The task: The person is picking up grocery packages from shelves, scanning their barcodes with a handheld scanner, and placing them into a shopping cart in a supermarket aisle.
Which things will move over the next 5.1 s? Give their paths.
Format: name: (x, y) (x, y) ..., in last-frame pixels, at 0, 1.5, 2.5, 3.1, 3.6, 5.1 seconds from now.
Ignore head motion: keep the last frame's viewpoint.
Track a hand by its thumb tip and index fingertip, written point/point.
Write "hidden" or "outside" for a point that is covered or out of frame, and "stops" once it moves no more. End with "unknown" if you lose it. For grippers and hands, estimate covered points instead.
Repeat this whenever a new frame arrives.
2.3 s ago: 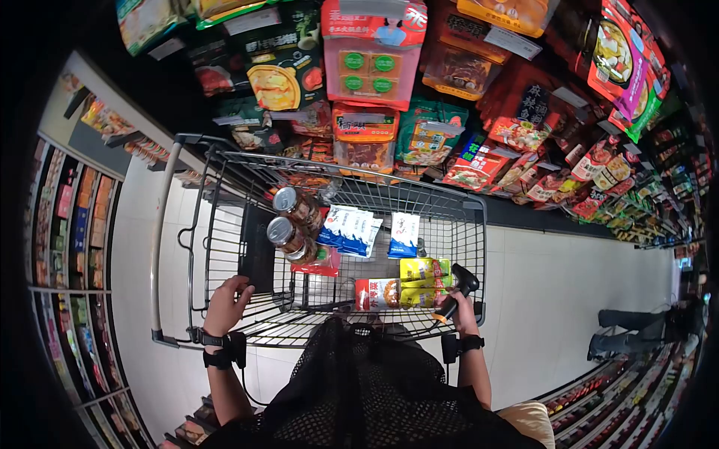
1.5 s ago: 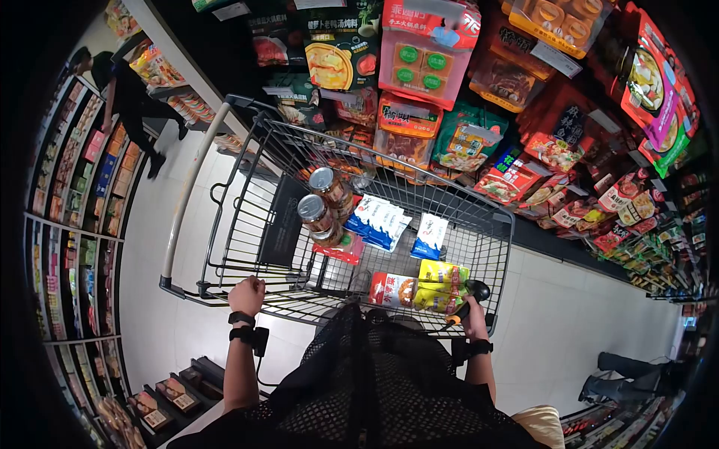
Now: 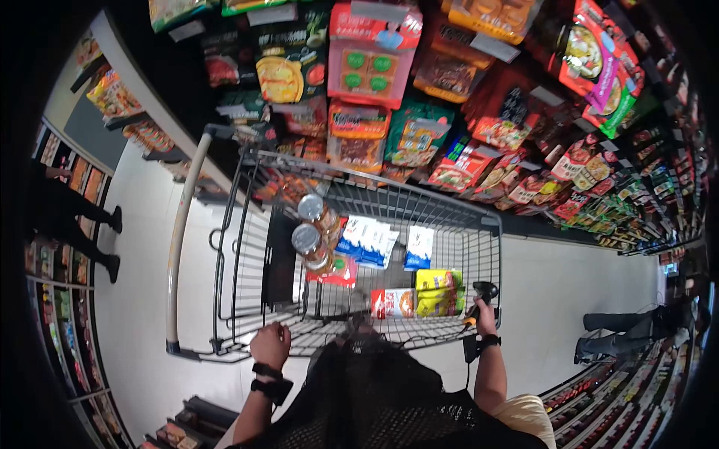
metal wire shopping cart: (354, 256) (461, 265) (521, 273) (547, 274) (566, 271) (597, 254)
black and orange barcode scanner: (483, 295) (566, 294) (588, 279) (601, 278) (608, 276) (626, 264)
left hand: (285, 325)/(281, 331) (422, 346)/(413, 348) (499, 339)/(490, 346) (539, 337)/(528, 343) (557, 327)/(551, 330) (596, 296)/(593, 300)
right hand: (477, 295)/(474, 297) (552, 305)/(560, 300) (579, 289)/(584, 287) (593, 286)/(597, 284) (603, 284)/(606, 282) (622, 269)/(624, 267)

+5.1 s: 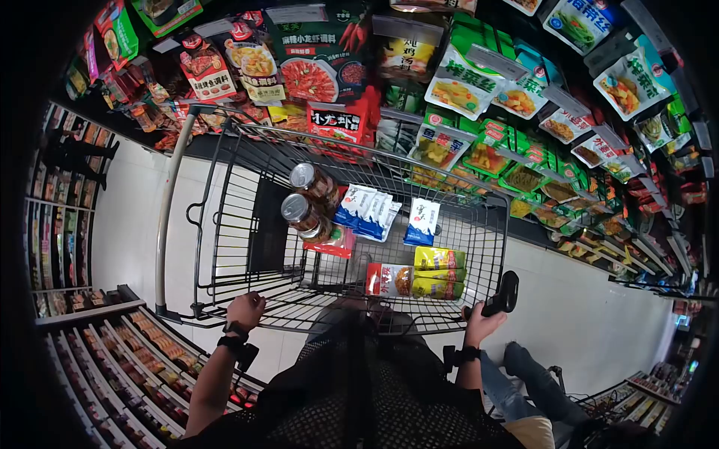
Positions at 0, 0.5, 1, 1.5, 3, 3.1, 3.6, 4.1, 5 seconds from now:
black and orange barcode scanner: (506, 294) (511, 282) (512, 291) (510, 286) (524, 230) (505, 243) (489, 243) (485, 245) (501, 237)
bunch of red and white pickled vegetable packets: (389, 281) (389, 281) (397, 273) (391, 276) (420, 193) (411, 184) (428, 202) (444, 228) (441, 253)
left hand: (264, 298)/(259, 301) (312, 275)/(305, 274) (405, 267)/(403, 256) (402, 274)/(394, 270) (415, 222)/(406, 192) (409, 212)/(397, 184) (426, 234)/(421, 211) (412, 224)/(424, 216) (420, 234)/(434, 235)
right hand: (483, 300)/(496, 299) (489, 288)/(503, 284) (487, 294)/(505, 292) (487, 290)/(503, 288) (500, 255)/(506, 224) (487, 276)/(489, 257) (475, 273)/(477, 241) (471, 269)/(473, 260) (498, 260)/(489, 233)

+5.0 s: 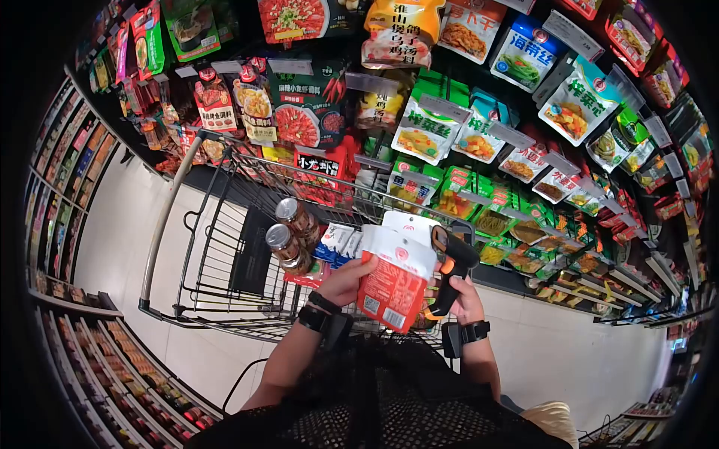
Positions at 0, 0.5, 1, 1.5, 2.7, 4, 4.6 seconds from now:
black and orange barcode scanner: (453, 257) (415, 283) (414, 254) (487, 254) (416, 285) (452, 314) (465, 299)
bunch of red and white pickled vegetable packets: (397, 274) (364, 229) (372, 236) (359, 240) (369, 231) (407, 343) (410, 330)
left hand: (374, 251)/(390, 256) (347, 223)/(358, 225) (352, 229)/(366, 230) (337, 225)/(344, 217) (341, 230)/(342, 221) (410, 315)/(421, 311) (404, 339)/(411, 318)
right hand: (450, 277)/(442, 255) (412, 308)/(414, 296) (404, 281)/(406, 270) (470, 261)/(475, 245) (410, 308)/(412, 297) (439, 347)/(442, 308) (455, 323)/(458, 300)

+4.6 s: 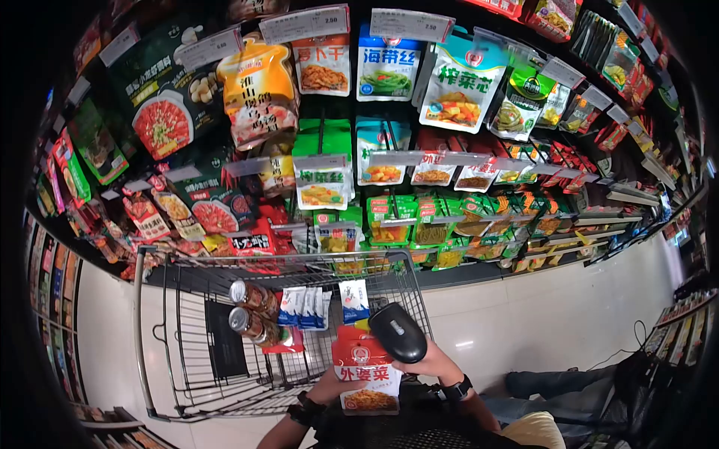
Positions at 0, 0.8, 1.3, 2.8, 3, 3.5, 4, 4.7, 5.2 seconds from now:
black and orange barcode scanner: (398, 333) (446, 282) (446, 270) (458, 280) (458, 283) (461, 284) (463, 286) (463, 279) (468, 274)
bunch of red and white pickled vegetable packets: (366, 370) (418, 336) (426, 325) (426, 271) (425, 274) (426, 275) (426, 280) (431, 273) (444, 242)
left hand: (362, 381)/(364, 360) (417, 331)/(412, 319) (422, 317)/(418, 308) (395, 230)/(399, 224) (387, 223)/(412, 237) (406, 229)/(408, 237) (413, 234)/(420, 245) (425, 239)/(418, 241) (455, 212)/(447, 210)
right hand: (394, 359)/(392, 336) (443, 309)/(434, 286) (445, 292)/(432, 279) (457, 302)/(447, 281) (455, 305)/(448, 284) (457, 306)/(450, 284) (459, 309)/(449, 290) (460, 299)/(451, 280) (462, 293)/(449, 271)

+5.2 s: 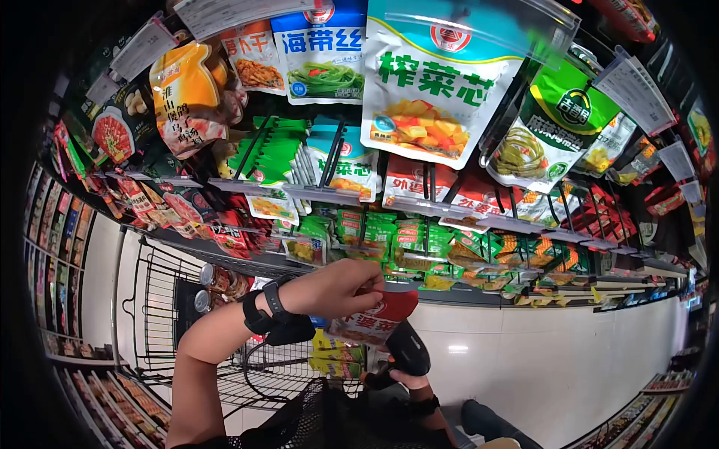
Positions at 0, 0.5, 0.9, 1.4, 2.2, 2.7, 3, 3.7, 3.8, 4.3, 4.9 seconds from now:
black and orange barcode scanner: (407, 350) (448, 315) (448, 301) (454, 299) (457, 281) (459, 276) (456, 268) (458, 268) (458, 268) (450, 262) (451, 288)
bunch of red and white pickled vegetable packets: (373, 318) (401, 286) (405, 271) (412, 260) (419, 238) (421, 236) (422, 229) (423, 230) (424, 231) (410, 211) (412, 195)
left hand: (381, 298)/(375, 289) (410, 235)/(408, 241) (415, 218)/(419, 220) (406, 233)/(406, 231) (411, 218)/(410, 211) (412, 219)/(411, 208) (410, 217)/(407, 199) (408, 209)/(408, 201) (407, 213)/(407, 201) (408, 182)/(407, 179) (378, 242)/(368, 228)
right hand: (390, 371)/(386, 339) (439, 342)/(435, 300) (436, 321)/(432, 288) (436, 326)/(436, 287) (440, 296)/(444, 267) (445, 291)/(445, 261) (446, 280)/(445, 255) (446, 281)/(445, 255) (447, 280)/(446, 255) (442, 271)/(445, 243) (441, 299)/(430, 279)

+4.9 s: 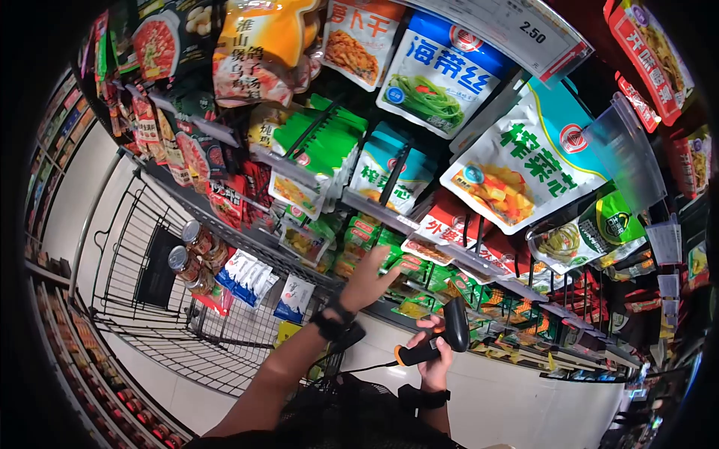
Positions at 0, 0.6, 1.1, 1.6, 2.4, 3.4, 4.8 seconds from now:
metal wire shopping cart: (220, 292) (220, 292) (220, 291) (219, 294) (230, 302) (262, 328) (320, 373)
black and orange barcode scanner: (452, 329) (344, 358) (324, 361) (325, 363) (341, 373) (384, 395) (435, 435)
left hand: (396, 266)/(389, 249) (201, 359)/(195, 354) (203, 360)/(199, 360) (204, 364)/(201, 365) (217, 377)/(214, 379) (189, 381)/(183, 376) (252, 424)/(247, 421)
right hand: (440, 337)/(433, 314) (338, 365)/(337, 351) (316, 365)/(317, 361) (317, 366)/(321, 362) (334, 377)/(337, 373) (379, 401)/(381, 396) (430, 440)/(438, 439)

